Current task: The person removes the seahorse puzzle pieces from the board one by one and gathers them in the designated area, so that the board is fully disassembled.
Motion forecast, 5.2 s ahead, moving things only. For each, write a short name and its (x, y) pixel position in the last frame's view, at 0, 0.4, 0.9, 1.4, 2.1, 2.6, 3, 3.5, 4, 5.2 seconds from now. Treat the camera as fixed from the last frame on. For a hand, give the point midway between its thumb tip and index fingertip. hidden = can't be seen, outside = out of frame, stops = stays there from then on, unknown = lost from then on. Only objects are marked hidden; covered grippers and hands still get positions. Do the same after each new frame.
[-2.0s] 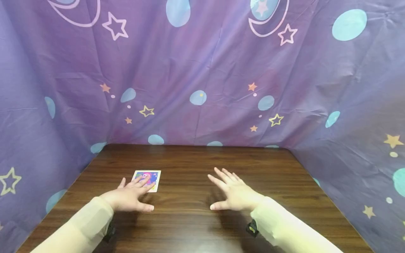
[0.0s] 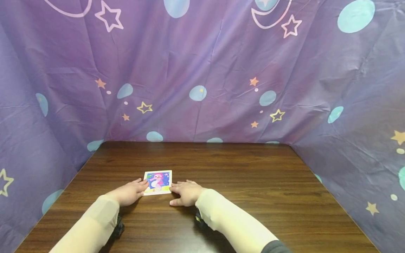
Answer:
seahorse puzzle board: (158, 183) (172, 184) (188, 187) (200, 190) (202, 196) stops
left hand: (154, 187) (168, 189) (183, 192) (194, 195) (197, 200) (205, 207) unknown
right hand: (176, 194) (192, 195) (209, 199) (221, 204) (224, 210) (224, 210) (222, 210) (220, 209) (212, 194) (196, 188)

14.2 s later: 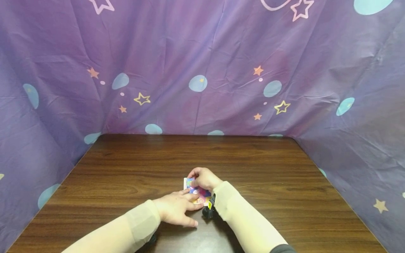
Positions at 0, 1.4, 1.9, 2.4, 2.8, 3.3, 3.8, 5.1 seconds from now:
blue and green puzzle piece: (190, 182) (190, 182) (191, 179) (200, 171) (219, 166) (227, 168) stops
right hand: (196, 182) (197, 180) (198, 176) (207, 169) (225, 164) (233, 166) (235, 165) (200, 184)

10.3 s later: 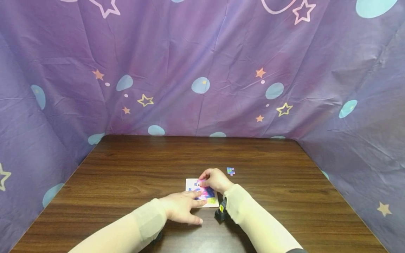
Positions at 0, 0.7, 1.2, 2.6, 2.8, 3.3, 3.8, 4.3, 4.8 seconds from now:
pink seahorse-head puzzle piece: (200, 183) (200, 184) (200, 184) (238, 168) (241, 169) (242, 170) (244, 171) (245, 171) hidden
right hand: (205, 182) (206, 181) (208, 181) (244, 166) (247, 167) (249, 169) (251, 169) (252, 169) (231, 167)

